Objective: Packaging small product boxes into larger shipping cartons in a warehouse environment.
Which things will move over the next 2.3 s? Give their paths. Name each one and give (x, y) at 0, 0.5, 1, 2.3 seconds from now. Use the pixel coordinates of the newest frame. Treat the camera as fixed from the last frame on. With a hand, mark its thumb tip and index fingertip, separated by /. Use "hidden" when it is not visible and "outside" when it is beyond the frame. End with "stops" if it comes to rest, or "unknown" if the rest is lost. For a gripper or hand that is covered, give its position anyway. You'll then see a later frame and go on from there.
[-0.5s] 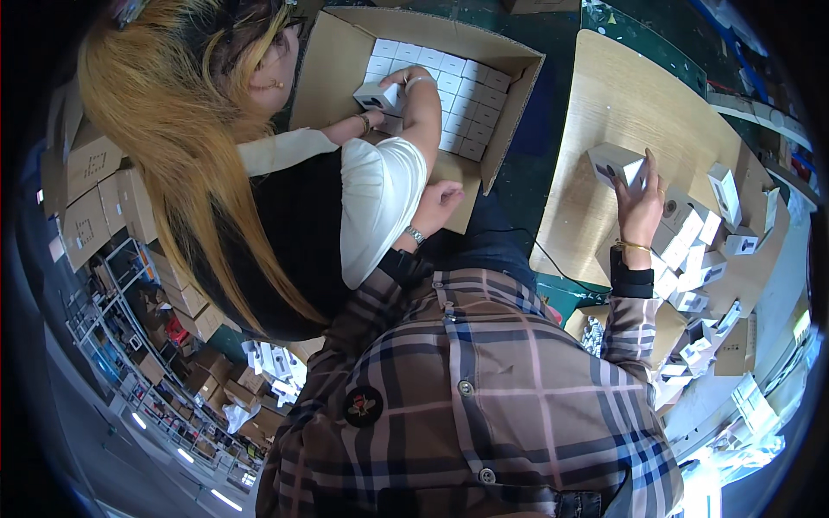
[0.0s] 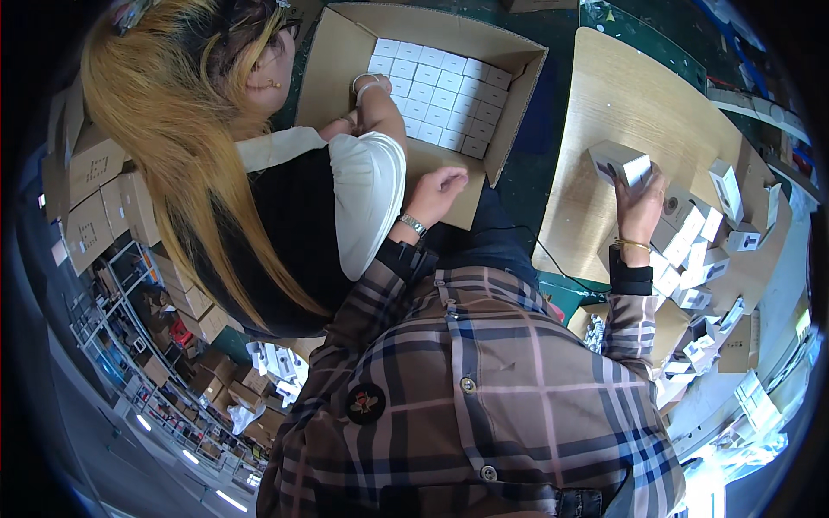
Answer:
small white product box: (620, 166) (526, 142) (450, 145) (381, 140)
left hand: (463, 179)/(465, 172) (484, 154)/(505, 143) (444, 135)/(454, 130) (379, 160)/(382, 149)
right hand: (619, 176)/(650, 158) (538, 186)/(561, 146) (460, 178)/(456, 139) (452, 146)/(450, 135)

